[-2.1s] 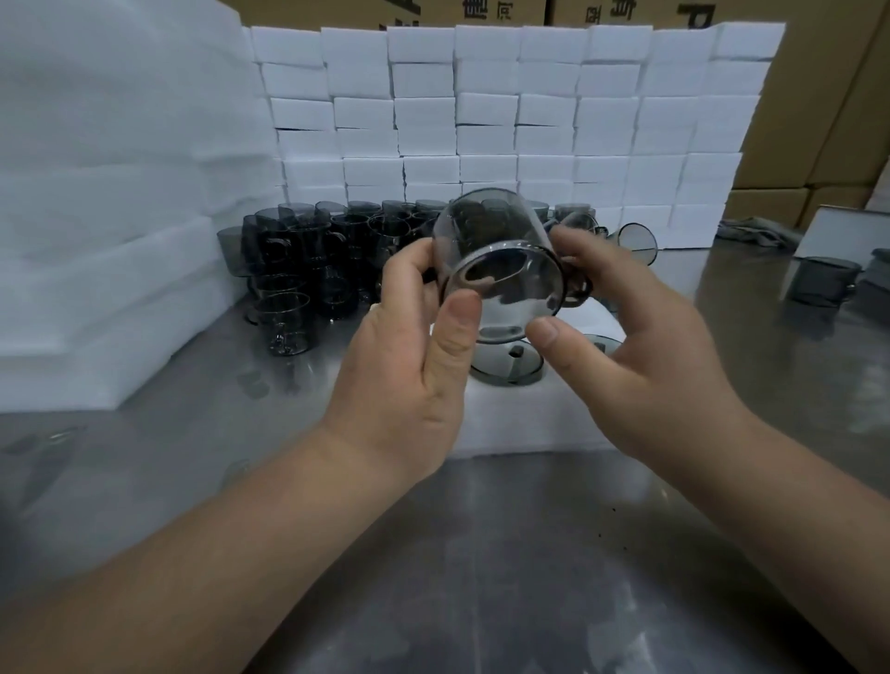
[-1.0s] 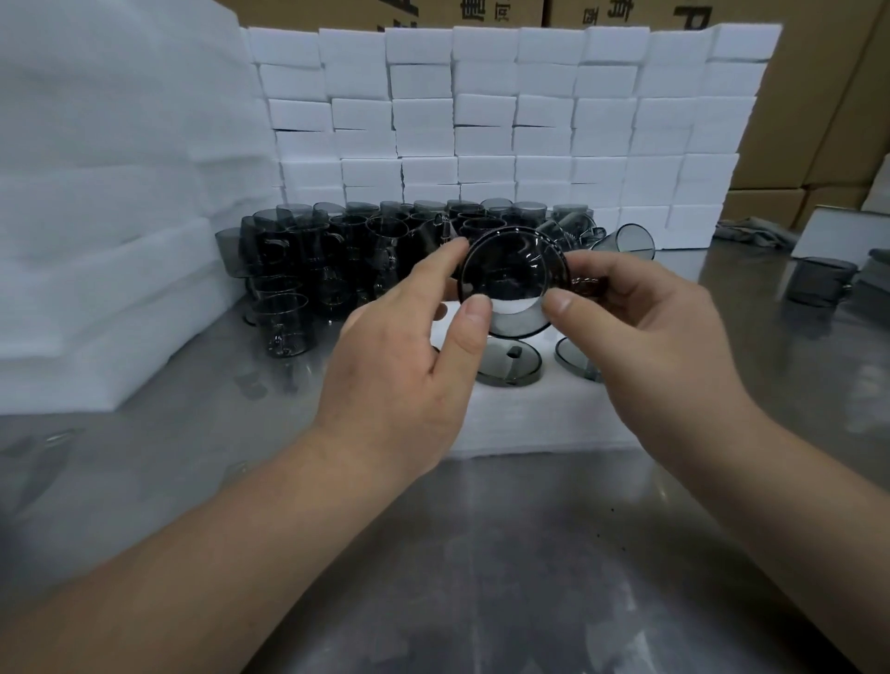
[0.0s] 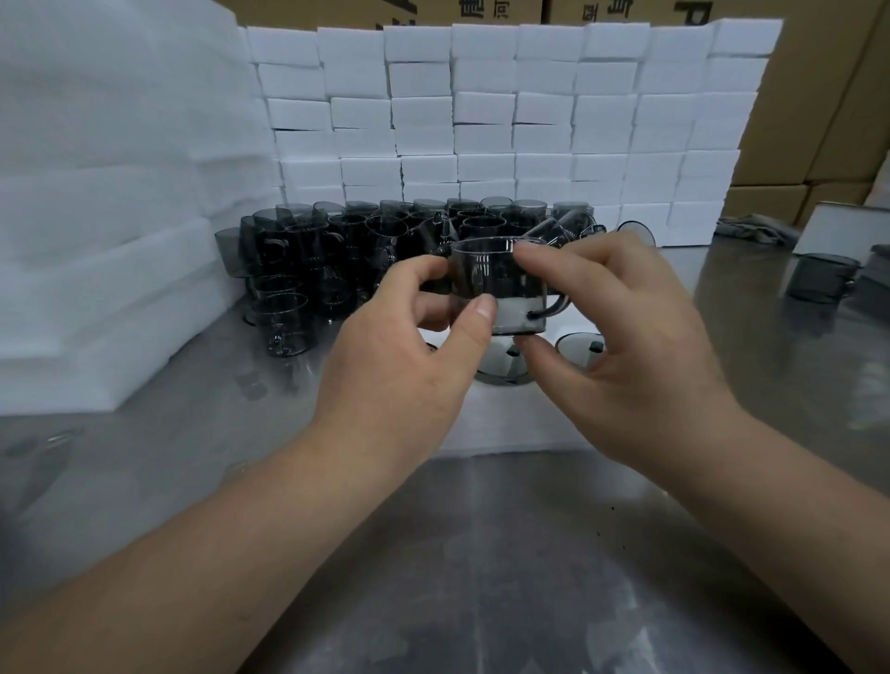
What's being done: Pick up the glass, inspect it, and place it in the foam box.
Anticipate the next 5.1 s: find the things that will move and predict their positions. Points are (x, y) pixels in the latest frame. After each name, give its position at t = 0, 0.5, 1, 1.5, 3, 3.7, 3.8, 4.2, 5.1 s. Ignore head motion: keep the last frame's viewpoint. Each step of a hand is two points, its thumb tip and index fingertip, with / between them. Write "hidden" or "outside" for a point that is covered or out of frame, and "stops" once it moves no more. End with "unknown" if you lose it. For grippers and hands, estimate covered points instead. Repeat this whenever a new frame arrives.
smoky glass mug: (501, 285) (488, 276) (502, 257) (528, 270) (509, 277) (508, 273) (519, 270) (536, 290) (388, 258)
left hand: (499, 295)/(484, 265) (497, 283)/(464, 261) (484, 273)/(455, 241) (507, 286)/(501, 250) (446, 255)/(418, 327) (547, 348)/(522, 342) (550, 364)/(541, 343) (509, 285)/(454, 184) (435, 247)/(368, 193)
right hand: (525, 322)/(512, 241) (518, 328)/(542, 190) (599, 248)/(579, 195) (561, 256)/(500, 225) (554, 271)/(529, 235) (495, 335)/(536, 209) (505, 320)/(540, 211) (577, 270)/(552, 229) (495, 354)/(476, 302)

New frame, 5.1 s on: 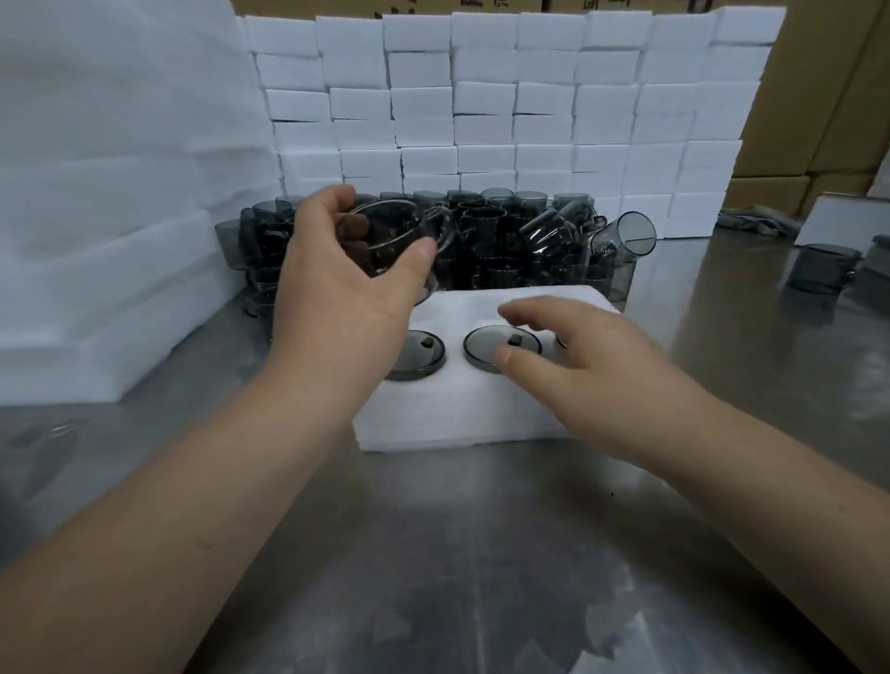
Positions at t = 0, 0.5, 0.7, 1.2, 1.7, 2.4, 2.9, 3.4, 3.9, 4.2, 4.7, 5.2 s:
smoky glass mug: (389, 247) (385, 266) (406, 279) (411, 286) (410, 286) (360, 257) (391, 272) (399, 277) (393, 280) (389, 292) (387, 298) (389, 300)
left hand: (436, 235)/(369, 181) (401, 248)/(381, 201) (418, 262)/(398, 212) (431, 276)/(424, 235) (439, 285)/(414, 234) (356, 217)/(374, 240) (399, 244)/(405, 239) (392, 250)/(412, 251) (373, 257)/(393, 246) (370, 267)/(403, 273) (408, 270)/(409, 294) (385, 282)/(404, 298)
right hand: (496, 342)/(477, 292) (480, 395)/(449, 340) (477, 397)/(447, 340) (472, 396)/(445, 341) (474, 397)/(447, 344) (476, 393)/(443, 335) (479, 384)/(450, 340) (482, 383)/(453, 343) (558, 360)/(537, 374) (570, 354)/(544, 373) (545, 360)/(542, 378) (543, 359)/(542, 380)

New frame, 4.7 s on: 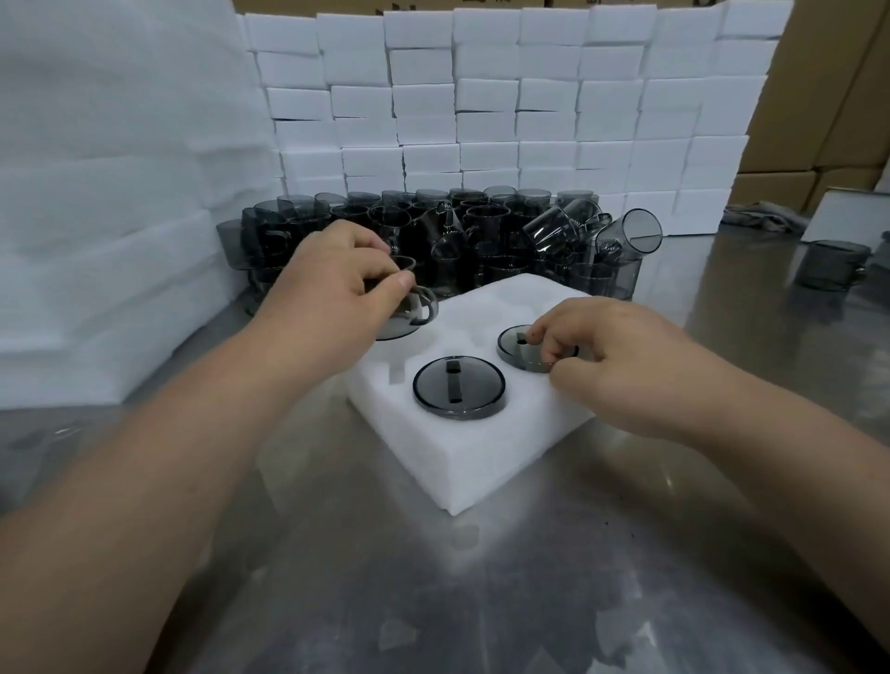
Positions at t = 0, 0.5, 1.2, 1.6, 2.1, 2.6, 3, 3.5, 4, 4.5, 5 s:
smoky glass mug: (391, 299) (392, 301) (402, 309) (403, 315) (403, 317) (402, 326) (417, 323) (408, 314) (408, 314) (408, 314) hidden
smoky glass mug: (280, 307) (280, 307) (280, 307) (280, 307) (280, 307) (280, 307) (280, 307) (280, 307) (290, 310) (307, 275) hidden
left hand: (411, 270)/(413, 294) (388, 282)/(408, 299) (416, 292)/(382, 318) (421, 278)/(391, 307) (421, 284)/(420, 261) (400, 259)/(400, 246) (420, 293)/(424, 284) (336, 268)/(360, 265) (297, 321)/(275, 293) (314, 255)/(302, 244) (474, 263)/(451, 204)
right hand: (552, 361)/(548, 379) (550, 360)/(548, 381) (542, 364)/(545, 387) (536, 374)/(522, 380) (533, 374)/(502, 363) (518, 404)/(477, 348) (481, 420)/(469, 338) (451, 414)/(478, 339) (529, 316)/(521, 308) (524, 323)/(516, 304) (525, 321)/(541, 199)

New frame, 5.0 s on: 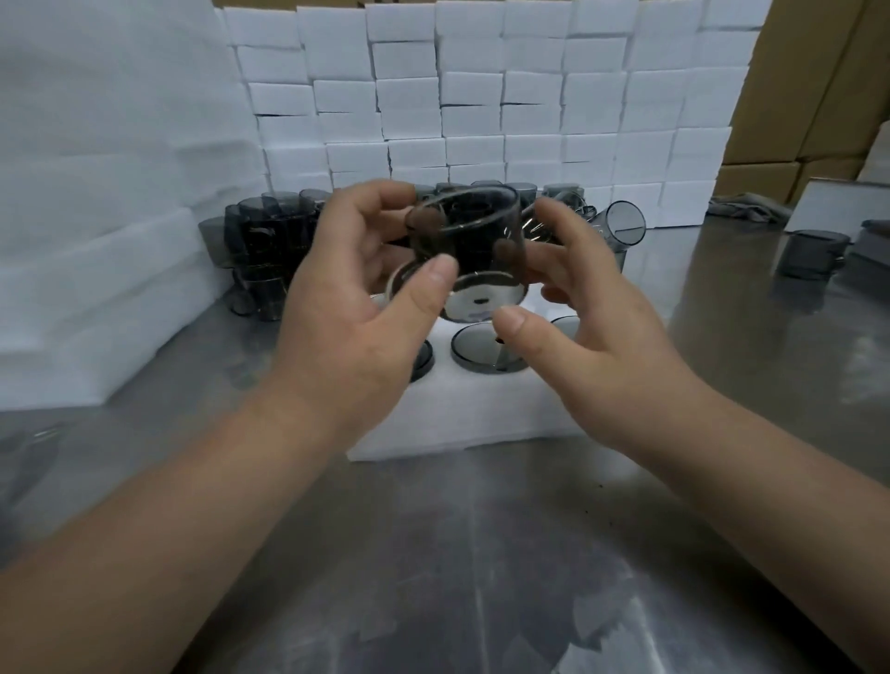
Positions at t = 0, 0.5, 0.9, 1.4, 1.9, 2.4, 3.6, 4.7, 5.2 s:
smoky glass mug: (469, 254) (481, 276) (533, 238) (509, 253) (519, 260) (476, 296) (490, 289) (470, 260) (496, 266)
left hand: (448, 256)/(424, 198) (464, 264)/(442, 214) (469, 262)/(442, 201) (511, 292)/(488, 197) (498, 296)/(479, 276) (513, 354)/(511, 259) (516, 356)/(513, 270) (463, 250)/(470, 218) (478, 298)/(483, 272)
right hand: (499, 313)/(517, 192) (481, 327)/(467, 235) (500, 293)/(561, 174) (475, 310)/(535, 187) (499, 320)/(532, 213) (504, 345)/(491, 213) (517, 329)/(507, 201) (485, 307)/(519, 191) (487, 323)/(519, 204)

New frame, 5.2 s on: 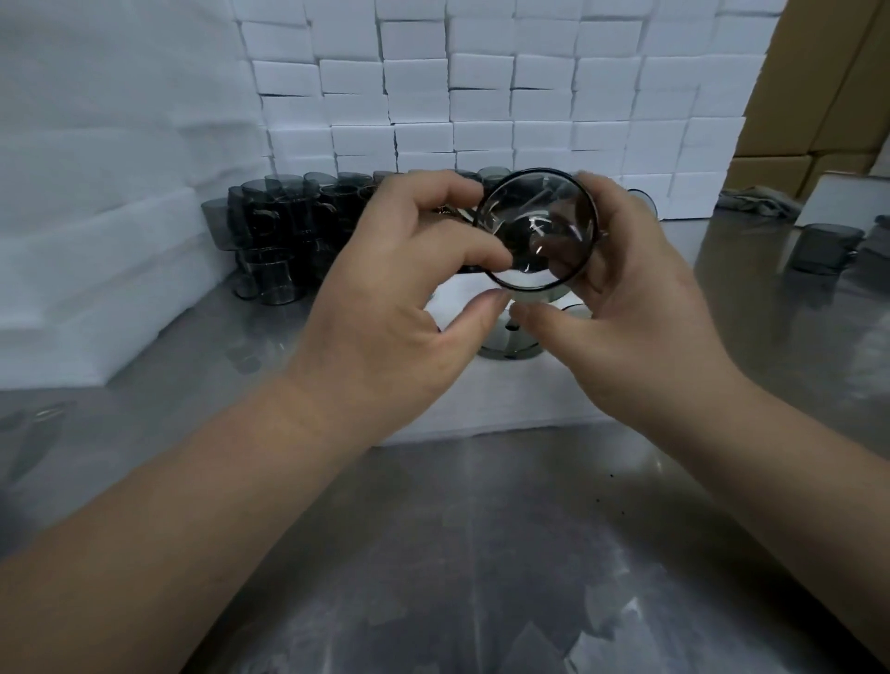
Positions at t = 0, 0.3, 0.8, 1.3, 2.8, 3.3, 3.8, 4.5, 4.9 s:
smoky glass mug: (537, 232) (540, 236) (548, 241) (531, 246) (502, 194) (529, 217) (529, 210) (507, 258) (501, 216)
left hand: (493, 281)/(499, 254) (495, 286)/(498, 247) (516, 292)/(493, 198) (549, 324)/(511, 183) (477, 215)/(470, 162) (508, 281)/(508, 160) (439, 230)/(455, 178) (535, 276)/(494, 161) (488, 235)/(474, 158)
right hand: (502, 307)/(539, 183) (506, 299)/(547, 179) (495, 299)/(547, 190) (573, 294)/(548, 145) (570, 220)/(587, 168) (593, 206)/(567, 139) (521, 278)/(573, 158) (522, 303)/(513, 173) (493, 308)/(552, 151)

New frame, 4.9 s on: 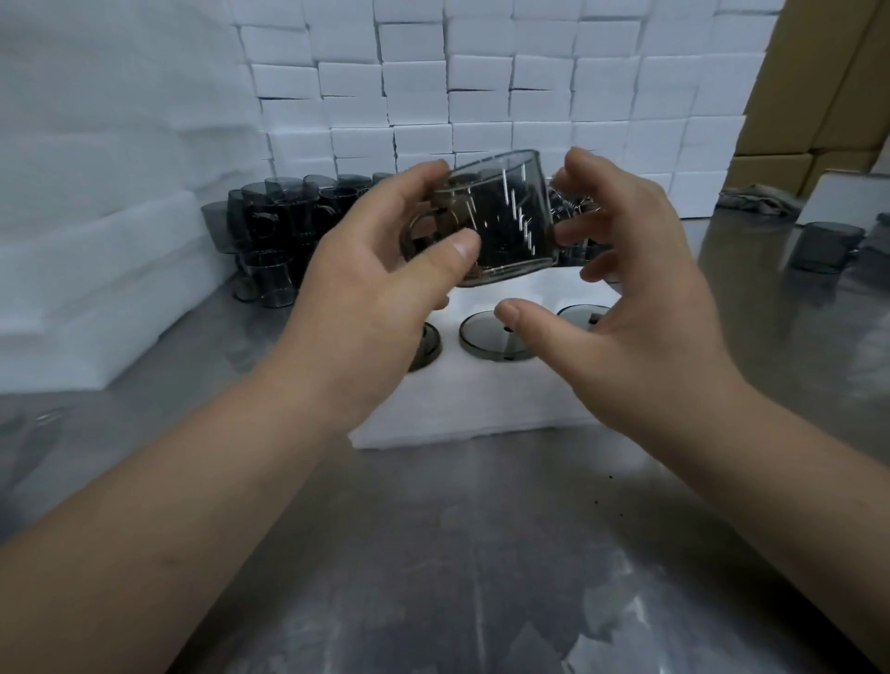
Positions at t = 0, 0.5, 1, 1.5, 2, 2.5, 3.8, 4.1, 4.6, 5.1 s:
smoky glass mug: (496, 218) (481, 213) (475, 219) (535, 233) (511, 235) (430, 233) (456, 253) (476, 260) (480, 266) (494, 267)
left hand: (484, 237)/(469, 160) (425, 207)/(483, 195) (443, 202)/(468, 193) (483, 198)/(470, 93) (500, 242)/(451, 160) (455, 222)/(409, 173) (466, 263)/(485, 199) (489, 248)/(514, 206) (482, 240)/(515, 188) (490, 246)/(519, 215)
right hand: (490, 310)/(546, 153) (495, 312)/(547, 152) (469, 333)/(508, 167) (489, 298)/(536, 178) (508, 281)/(488, 219) (528, 310)/(520, 255) (521, 311)/(540, 218) (522, 311)/(537, 228) (520, 311)/(533, 229) (520, 309)/(530, 234)

